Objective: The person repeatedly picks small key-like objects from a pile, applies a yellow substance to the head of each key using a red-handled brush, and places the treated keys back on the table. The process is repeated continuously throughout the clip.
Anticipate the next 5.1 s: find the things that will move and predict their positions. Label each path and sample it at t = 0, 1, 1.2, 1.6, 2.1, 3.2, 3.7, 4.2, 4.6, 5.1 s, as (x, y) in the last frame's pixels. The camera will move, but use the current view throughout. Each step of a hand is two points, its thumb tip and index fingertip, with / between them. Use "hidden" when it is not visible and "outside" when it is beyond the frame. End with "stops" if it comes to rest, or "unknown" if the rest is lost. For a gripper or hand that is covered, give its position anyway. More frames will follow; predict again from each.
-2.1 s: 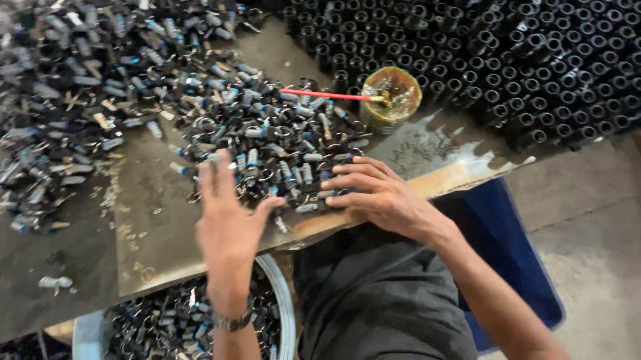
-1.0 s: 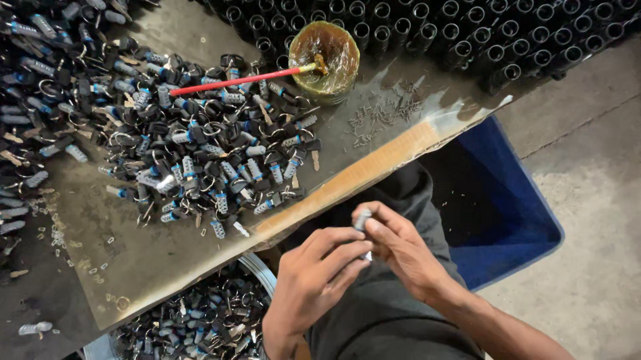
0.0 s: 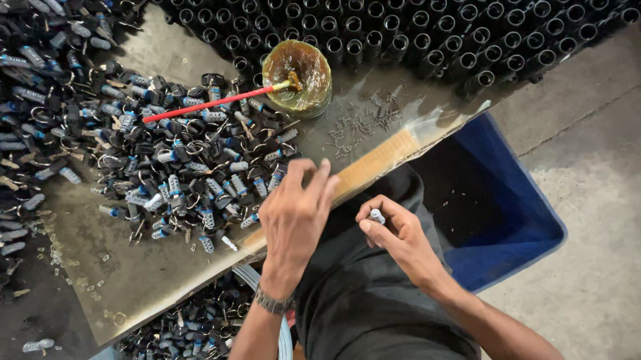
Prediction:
grey lock cylinder with keys: (377, 217) (384, 214) (394, 206) (393, 206) (370, 167) (354, 239) (352, 241) (353, 240) (354, 241) (352, 249)
left hand: (335, 180)/(326, 163) (338, 231)/(335, 221) (345, 227)/(342, 222) (340, 220)/(337, 217) (300, 222)/(300, 222) (338, 248)/(332, 239) (343, 249)/(336, 243) (345, 249)/(336, 243) (347, 250)/(338, 246) (341, 253)/(340, 246)
right hand: (363, 224)/(362, 223) (355, 225)/(352, 223) (362, 217)/(360, 215) (363, 214)/(364, 208) (343, 177)/(352, 157) (362, 250)/(364, 231) (358, 251)/(364, 245) (360, 248)/(365, 245) (359, 249)/(364, 246) (363, 261)/(356, 237)

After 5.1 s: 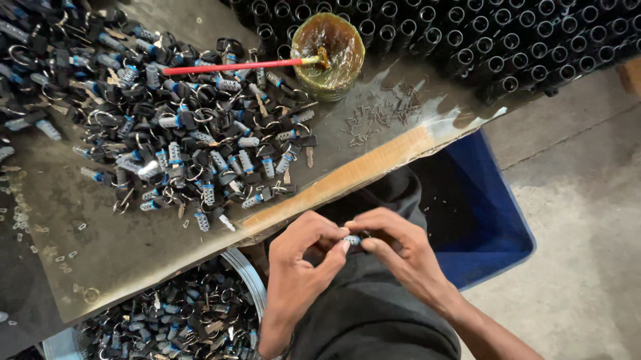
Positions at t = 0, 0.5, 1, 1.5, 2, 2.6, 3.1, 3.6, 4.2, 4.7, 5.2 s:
red-handled brush: (245, 66) (246, 66) (244, 208) (261, 241) (258, 247) (251, 79) (258, 89) stops
grey lock cylinder with keys: (354, 241) (364, 232) (362, 210) (357, 218) (357, 222) (343, 225) hidden hidden hidden hidden hidden
grey lock cylinder with keys: (254, 200) (254, 200) (254, 200) (254, 200) (254, 200) (254, 200) (254, 200) (255, 199) (371, 221) (371, 216) (358, 233)
left hand: (344, 244)/(343, 236) (234, 63)/(234, 56) (220, 211)/(217, 200) (243, 252)/(239, 240) (241, 256)/(236, 245) (262, 91)/(245, 80) (215, 236)/(208, 225) (265, 204)/(259, 190) (341, 200)/(338, 174) (332, 201)/(329, 187) (346, 240)/(341, 232)
right hand: (362, 254)/(357, 229) (369, 244)/(365, 232) (373, 222)/(368, 211) (368, 225)/(365, 218) (366, 228)/(363, 221) (355, 236)/(346, 222) (219, 347)/(198, 303) (316, 264)/(310, 247) (366, 229)/(352, 226) (378, 226)/(361, 216) (362, 247)/(355, 236)

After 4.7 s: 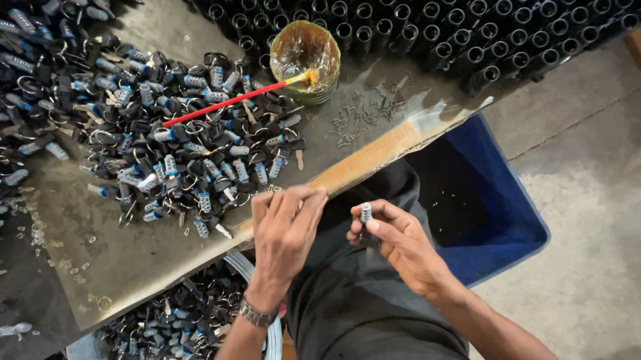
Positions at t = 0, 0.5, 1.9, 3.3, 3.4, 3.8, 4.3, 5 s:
red-handled brush: (240, 98) (240, 98) (232, 98) (251, 253) (260, 247) (244, 243) (218, 64) (218, 64)
grey lock cylinder with keys: (367, 214) (353, 231) (360, 242) (356, 220) (357, 220) (356, 219) (337, 241) hidden
left hand: (325, 201)/(320, 188) (340, 238)/(333, 231) (211, 97)/(218, 90) (234, 258)/(234, 252) (243, 254)/(240, 246) (227, 247)/(219, 242) (205, 131)/(197, 139) (278, 169)/(268, 164)
right hand: (374, 223)/(358, 214) (359, 244)/(353, 235) (363, 253)/(363, 239) (364, 229)/(365, 222) (363, 229)/(366, 221) (363, 230)/(365, 221) (355, 255)/(339, 235) (317, 280)/(308, 256)

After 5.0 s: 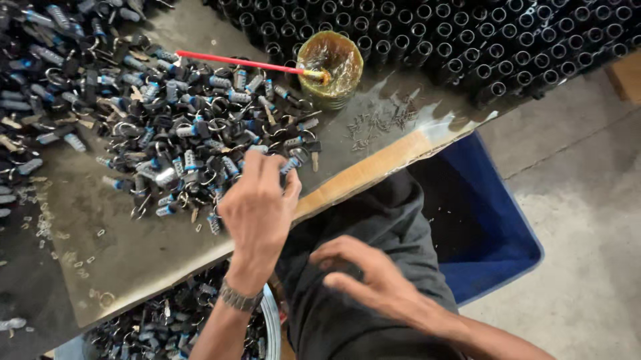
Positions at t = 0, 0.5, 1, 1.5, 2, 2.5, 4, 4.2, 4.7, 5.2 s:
red-handled brush: (252, 64) (252, 64) (252, 64) (252, 64) (252, 64) (252, 64) (252, 64) (252, 64) (252, 64) (231, 72)
grey lock cylinder with keys: (290, 165) (350, 218) (381, 228) (383, 209) (393, 214) (400, 213) (366, 224) (368, 223) (374, 237) (374, 224)
left hand: (293, 170)/(284, 165) (348, 220)/(340, 206) (351, 184)/(346, 163) (337, 209)/(337, 202) (352, 222)/(351, 213) (355, 224)/(348, 218) (357, 229)/(349, 220) (356, 228)/(349, 221) (352, 213)/(351, 216) (221, 63)/(226, 63)
right hand: (326, 281)/(316, 258) (350, 225)/(335, 223) (381, 235)/(373, 236) (362, 216)/(355, 215) (363, 223)/(359, 222) (365, 226)/(365, 222) (372, 232)/(376, 226) (373, 231)/(376, 223) (380, 242)/(380, 236) (387, 227)/(383, 226)

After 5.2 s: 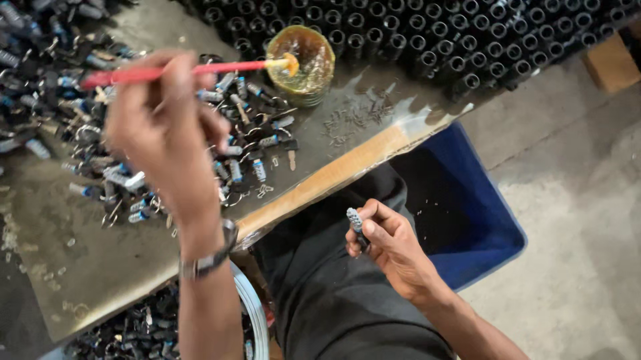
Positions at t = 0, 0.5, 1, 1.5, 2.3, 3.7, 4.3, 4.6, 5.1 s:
red-handled brush: (192, 70) (220, 217) (239, 231) (249, 236) (252, 234) (232, 87) stops
grey lock cylinder with keys: (356, 221) (346, 210) (342, 216) (340, 226) (339, 233) (281, 254) hidden hidden hidden
grey lock cylinder with keys: (268, 141) (268, 141) (268, 141) (268, 141) (268, 141) (268, 141) (274, 140) (284, 155) (295, 169)
left hand: (182, 61)/(189, 61) (187, 223)/(201, 217) (209, 233)/(221, 229) (214, 233)/(229, 231) (212, 226)/(229, 225) (171, 218)/(170, 207) (298, 153)/(286, 158) (289, 184)/(283, 186) (308, 194)/(292, 187)
right hand: (368, 224)/(365, 223) (355, 220)/(354, 212) (351, 226)/(354, 218) (344, 240)/(350, 226) (340, 244)/(347, 229) (292, 263)/(282, 252) (305, 278)/(294, 260) (328, 241)/(317, 239) (339, 225)/(317, 231)

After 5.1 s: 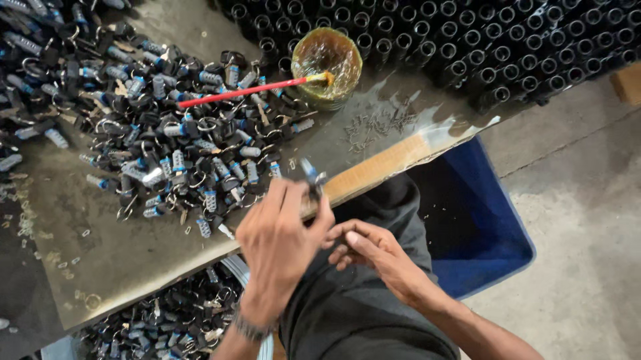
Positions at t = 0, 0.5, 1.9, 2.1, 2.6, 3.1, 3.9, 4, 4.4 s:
red-handled brush: (253, 90) (253, 90) (253, 90) (253, 90) (253, 90) (253, 90) (256, 88) (255, 90) (255, 192)
grey lock cylinder with keys: (311, 173) (378, 231) (374, 233) (364, 237) (349, 238) (348, 239) (354, 249) (354, 246) (360, 222)
left hand: (323, 199)/(308, 192) (351, 222)/(343, 204) (338, 241)/(333, 235) (336, 241)/(332, 233) (337, 242)/(333, 234) (338, 243)/(334, 235) (245, 105)/(235, 82) (235, 84)/(236, 70) (217, 194)/(223, 186)
right hand: (352, 232)/(329, 236) (377, 241)/(367, 237) (366, 239)/(367, 243) (370, 237)/(355, 246) (356, 249)/(349, 241) (353, 249)/(343, 247) (361, 258)/(348, 246) (363, 255)/(349, 242) (370, 230)/(359, 223)

